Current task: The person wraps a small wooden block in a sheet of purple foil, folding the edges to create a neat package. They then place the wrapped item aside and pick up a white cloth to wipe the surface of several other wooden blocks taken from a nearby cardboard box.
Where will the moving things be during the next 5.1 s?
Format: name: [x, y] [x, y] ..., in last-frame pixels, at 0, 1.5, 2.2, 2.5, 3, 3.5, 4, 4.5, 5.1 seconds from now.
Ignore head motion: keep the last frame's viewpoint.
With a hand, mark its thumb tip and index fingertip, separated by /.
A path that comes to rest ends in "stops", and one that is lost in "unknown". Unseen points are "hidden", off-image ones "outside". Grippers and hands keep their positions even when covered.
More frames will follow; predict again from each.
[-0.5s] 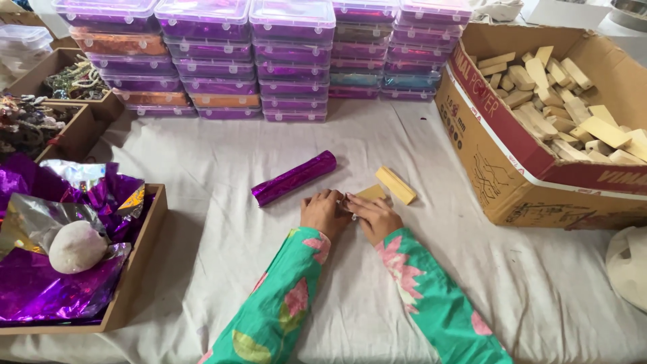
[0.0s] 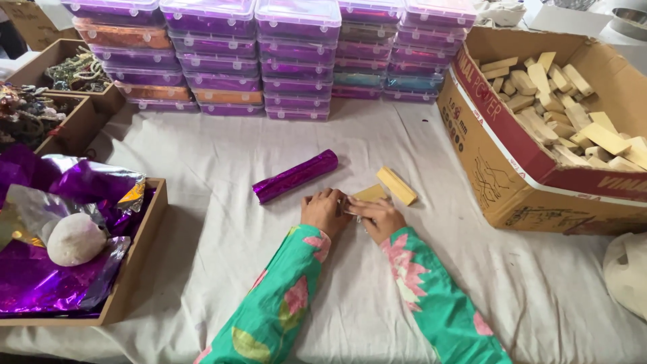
small white cloth: [357, 217] [372, 192] [355, 213] [377, 189] [375, 190] [375, 193] [367, 195] [367, 195] [361, 210]
left hand: [353, 218]/[343, 201] [350, 211]/[342, 173] [348, 210]/[343, 172] [350, 211]/[343, 177] [350, 215]/[346, 194] [352, 214]/[347, 195] [348, 198]/[338, 189] [348, 204]/[345, 192] [354, 215]/[348, 198]
right hand: [365, 219]/[349, 208] [384, 205]/[370, 190] [365, 216]/[348, 202] [389, 200]/[376, 182] [386, 204]/[374, 186] [389, 206]/[374, 187] [379, 208]/[365, 190] [379, 209]/[365, 190] [373, 216]/[355, 204]

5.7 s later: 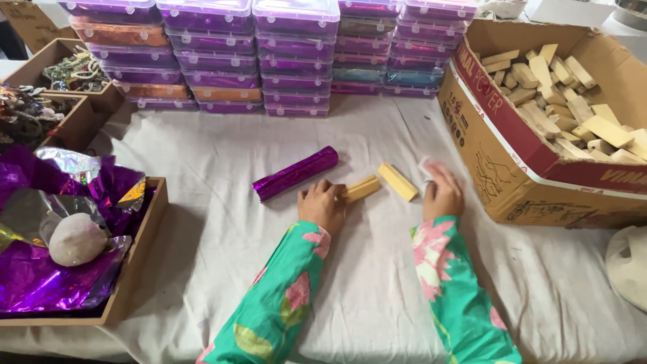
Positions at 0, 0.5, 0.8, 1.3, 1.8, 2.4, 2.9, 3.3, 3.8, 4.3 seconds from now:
thin wooden block: [360, 189] [347, 163] [364, 175] [357, 179] [354, 179] [357, 197] stops
thick wooden block: [397, 182] [396, 181] [377, 175] [371, 182] [368, 182] [360, 204] stops
small white cloth: [428, 170] [454, 185] stops
left hand: [346, 204]/[345, 189] [335, 181]/[336, 179] [358, 194]/[358, 184] [362, 200]/[355, 188] [358, 199]/[350, 184] [343, 214]/[341, 183] [338, 210]/[339, 190] [339, 212]/[338, 187] [336, 206]/[332, 183] [339, 205]/[334, 181]
right hand: [426, 182]/[420, 164] [400, 193]/[406, 173] [376, 192]/[382, 174] [368, 199]/[376, 175] [368, 197]/[374, 173] [367, 212]/[369, 184] [373, 211]/[373, 185] [373, 211]/[371, 188] [372, 208]/[371, 186] [375, 209]/[375, 185]

